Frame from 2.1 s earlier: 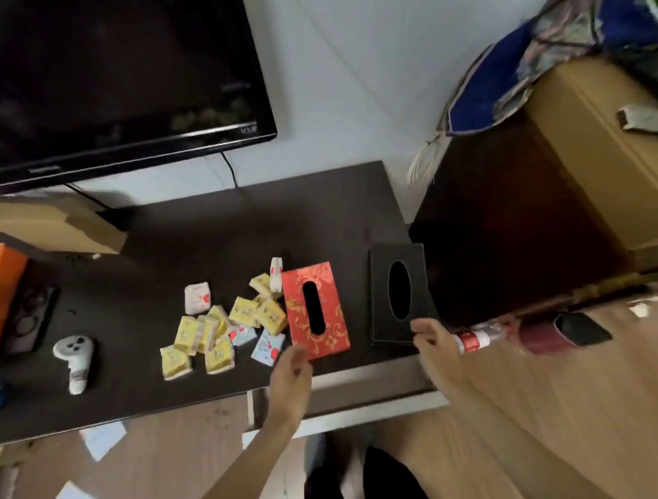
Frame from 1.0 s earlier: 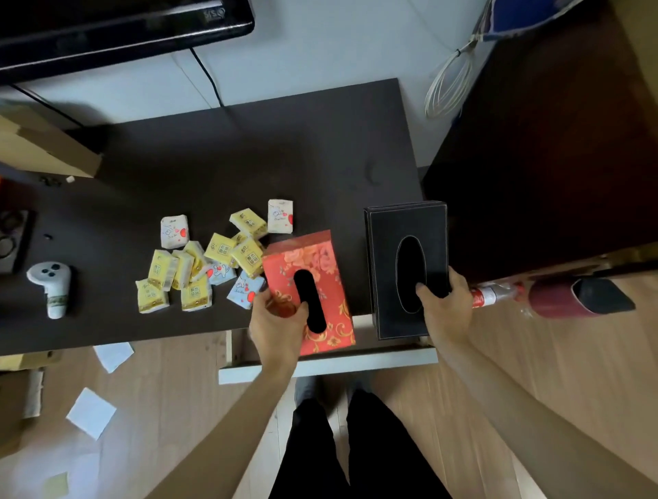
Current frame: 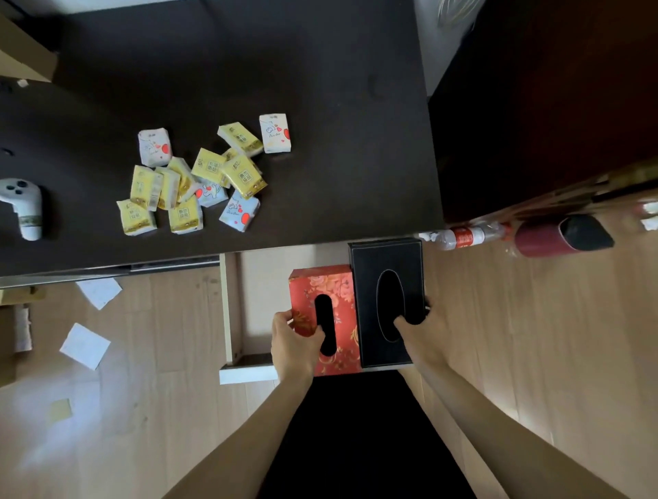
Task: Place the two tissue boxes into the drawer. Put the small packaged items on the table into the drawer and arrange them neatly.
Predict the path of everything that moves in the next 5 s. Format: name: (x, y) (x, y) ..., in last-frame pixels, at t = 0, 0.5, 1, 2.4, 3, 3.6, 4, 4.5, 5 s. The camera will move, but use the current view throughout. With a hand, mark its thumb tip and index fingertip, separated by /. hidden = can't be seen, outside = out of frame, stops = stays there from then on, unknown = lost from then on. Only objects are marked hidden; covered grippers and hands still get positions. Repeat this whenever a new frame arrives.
red floral tissue box: (325, 320) (309, 325) (309, 325) (336, 332) stops
black leather tissue box: (389, 302) (366, 309) (375, 309) (386, 301) stops
yellow tissue pack: (146, 187) (146, 187) (146, 187) (146, 187) (142, 183) (257, 294) (267, 288) (264, 297) (264, 300)
yellow tissue pack: (244, 175) (244, 175) (244, 175) (244, 175) (254, 181) (291, 278) (288, 266) (292, 268) (285, 288)
left hand: (324, 325)/(297, 316) (308, 329)/(286, 320) (303, 328)/(284, 318) (243, 280)/(251, 268) (152, 194)/(130, 166) (263, 305)/(257, 280) (274, 296)/(264, 276) (265, 312)/(265, 277) (268, 311)/(260, 291)
right hand: (393, 315)/(411, 301) (372, 324)/(392, 309) (385, 299)/(380, 253) (310, 252)/(298, 233) (240, 194)/(255, 161) (280, 287)/(287, 266) (277, 268)/(288, 258) (296, 286)/(282, 251) (291, 304)/(282, 280)

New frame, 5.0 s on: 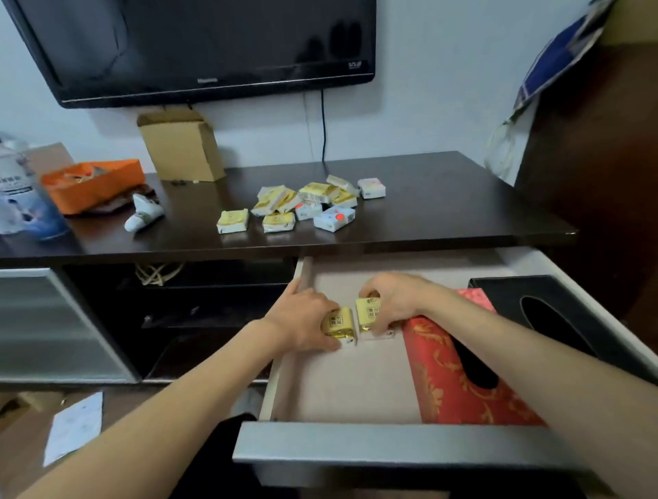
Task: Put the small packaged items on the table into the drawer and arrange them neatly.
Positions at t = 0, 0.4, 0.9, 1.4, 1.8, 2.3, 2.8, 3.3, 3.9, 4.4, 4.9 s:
yellow tissue pack: (339, 323) (344, 322) (355, 318) stops
yellow tissue pack: (269, 200) (269, 200) (269, 200) (269, 200) (269, 200) (294, 191) (359, 230) (360, 239) (334, 333) (349, 360) (348, 359)
yellow tissue pack: (319, 191) (319, 191) (319, 191) (319, 191) (319, 191) (338, 182) (402, 221) (395, 228) (383, 324) (387, 339) (389, 360)
left hand: (343, 343)/(333, 321) (344, 338)/(337, 313) (356, 336)/(352, 302) (309, 230)/(308, 223) (281, 213)/(268, 203) (300, 202)/(280, 179) (375, 245)/(354, 216) (360, 253)/(354, 221) (334, 353)/(343, 315) (350, 391)/(346, 347) (342, 377)/(354, 308)
right hand: (379, 334)/(366, 307) (371, 336)/(361, 307) (380, 336)/(368, 306) (364, 256)/(359, 255) (328, 190)/(326, 179) (337, 195)/(344, 175) (385, 234)/(398, 215) (390, 249)/(395, 213) (377, 344)/(376, 302) (375, 364)/(379, 319) (376, 368)/(374, 308)

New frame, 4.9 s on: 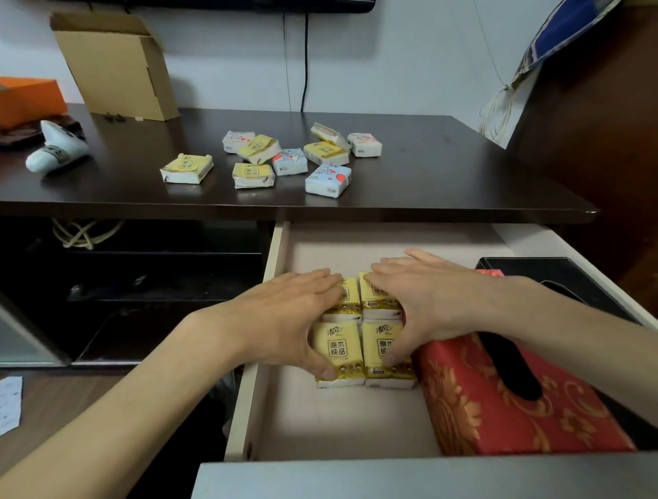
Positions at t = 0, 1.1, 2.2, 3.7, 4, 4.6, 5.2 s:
yellow tissue pack: (254, 175) (254, 175) (234, 183) (342, 306) (358, 418) (353, 416) (336, 416)
yellow tissue pack: (259, 148) (259, 148) (250, 151) (375, 281) (407, 375) (403, 411) (400, 413)
left hand: (335, 376)/(347, 288) (345, 342)/(349, 308) (243, 187)/(230, 184) (350, 327)/(332, 322) (379, 445)/(362, 438) (337, 441)/(348, 431) (345, 330)/(339, 295)
right hand: (378, 365)/(370, 288) (383, 342)/(384, 308) (258, 153)/(253, 127) (380, 320)/(378, 278) (418, 415)/(394, 353) (415, 437)/(409, 400) (382, 291)/(379, 287)

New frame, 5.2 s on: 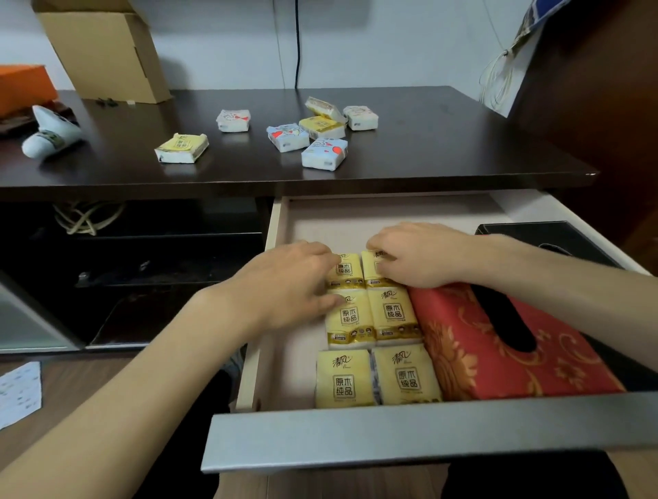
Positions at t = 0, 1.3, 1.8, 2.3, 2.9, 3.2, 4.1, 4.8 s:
yellow tissue pack: (182, 147) (182, 147) (182, 147) (182, 147) (182, 147) (182, 147) (200, 144) (293, 160)
yellow tissue pack: (322, 128) (322, 128) (322, 128) (322, 128) (322, 128) (322, 128) (322, 128) (331, 151)
blue cartoon tissue pack: (288, 137) (288, 137) (308, 155) (330, 217) (344, 266) (347, 268) (343, 260) (343, 260)
blue cartoon tissue pack: (324, 153) (353, 147) (356, 148) (381, 188) (384, 262) (384, 264) (381, 253) (381, 253)
left hand: (346, 298)/(339, 266) (303, 154)/(289, 127) (314, 167)/(304, 154) (338, 247)/(340, 197) (346, 292)/(349, 235) (348, 295)/(352, 231) (215, 160)/(202, 150) (300, 174)/(301, 161)
right hand: (382, 260)/(378, 257) (349, 160)/(351, 137) (349, 162)/(351, 136) (379, 215)/(385, 183) (387, 283)/(367, 231) (383, 294)/(360, 227) (321, 151)/(330, 145) (318, 166)/(332, 148)

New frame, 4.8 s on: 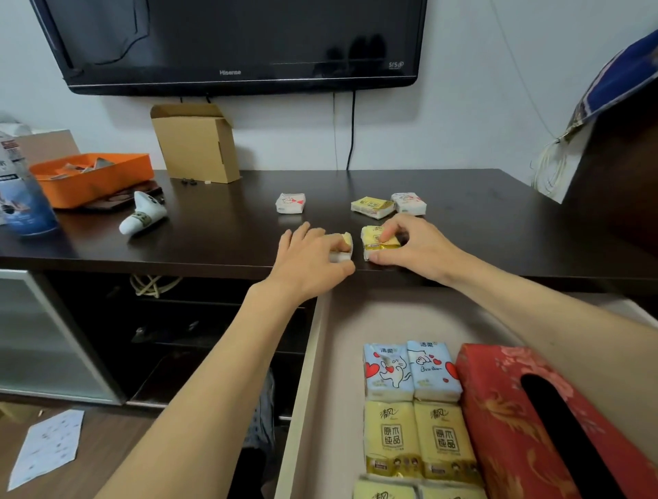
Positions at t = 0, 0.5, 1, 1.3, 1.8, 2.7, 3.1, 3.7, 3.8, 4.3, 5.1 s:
yellow tissue pack: (342, 246) (350, 258) (390, 394) (393, 425) (396, 439) (393, 428) stops
yellow tissue pack: (379, 240) (384, 239) (455, 394) (449, 423) (450, 438) (445, 428) stops
white cartoon tissue pack: (291, 203) (291, 203) (291, 203) (291, 203) (291, 203) (291, 203) (304, 204) (341, 235) (348, 240) (374, 260) outside
white cartoon tissue pack: (408, 203) (408, 203) (408, 203) (408, 203) (408, 203) (408, 203) (402, 204) (415, 237) (415, 241) (419, 248) outside
left hand: (348, 264)/(350, 249) (362, 281)/(343, 235) (398, 444)/(410, 362) (406, 476)/(416, 390) (407, 492)/(421, 400) (320, 230)/(313, 204) (325, 215)/(300, 210) (356, 243)/(338, 245) (365, 249)/(347, 254) (377, 274)/(366, 250) outside
right hand: (366, 256)/(381, 238) (379, 260)/(380, 221) (457, 453)/(429, 354) (442, 476)/(412, 383) (442, 484)/(410, 399) (406, 227)/(423, 204) (397, 218)/(399, 204) (409, 250)/(409, 237) (408, 256)/(409, 244) (420, 262)/(421, 241) outside

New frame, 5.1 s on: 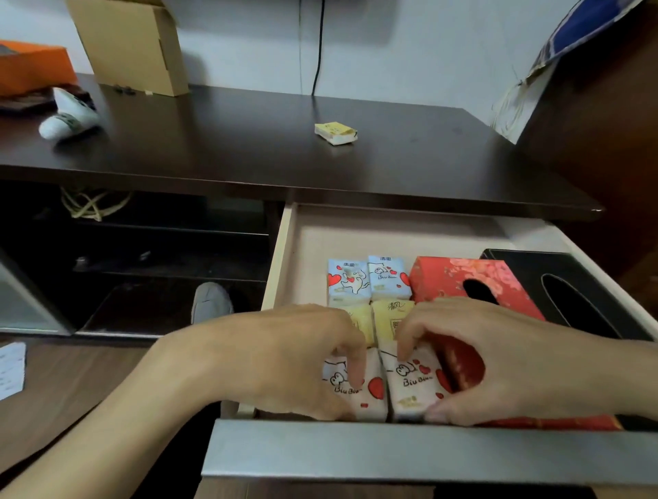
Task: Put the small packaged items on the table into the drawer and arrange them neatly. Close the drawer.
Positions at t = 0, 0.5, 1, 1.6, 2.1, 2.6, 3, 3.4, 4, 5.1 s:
yellow tissue pack: (358, 321) (358, 321) (358, 321) (349, 326) (345, 333) stops
yellow tissue pack: (335, 133) (335, 133) (335, 133) (335, 133) (335, 133) (335, 133) (335, 133) (335, 130) (361, 307) (373, 333)
drawer with silver front: (447, 329) (447, 329) (447, 329) (447, 329) (447, 329) (447, 329) (447, 329) (447, 329) (447, 329) (465, 324)
left hand: (356, 414)/(360, 376) (357, 409)/(364, 381) (360, 378)/(370, 369) (367, 348)/(371, 332) (359, 259)/(356, 242) (353, 264)/(344, 268) (330, 253)/(335, 246) (314, 240)/(315, 237) (304, 261)/(311, 256) outside/(326, 405)
right hand: (413, 408)/(401, 395) (423, 385)/(392, 347) (401, 361)/(387, 349) (394, 317)/(383, 305) (391, 257)/(372, 252) (393, 257)/(368, 257) (365, 145)/(355, 134) (336, 139)/(338, 132) (331, 313)/(365, 303) outside/(601, 406)

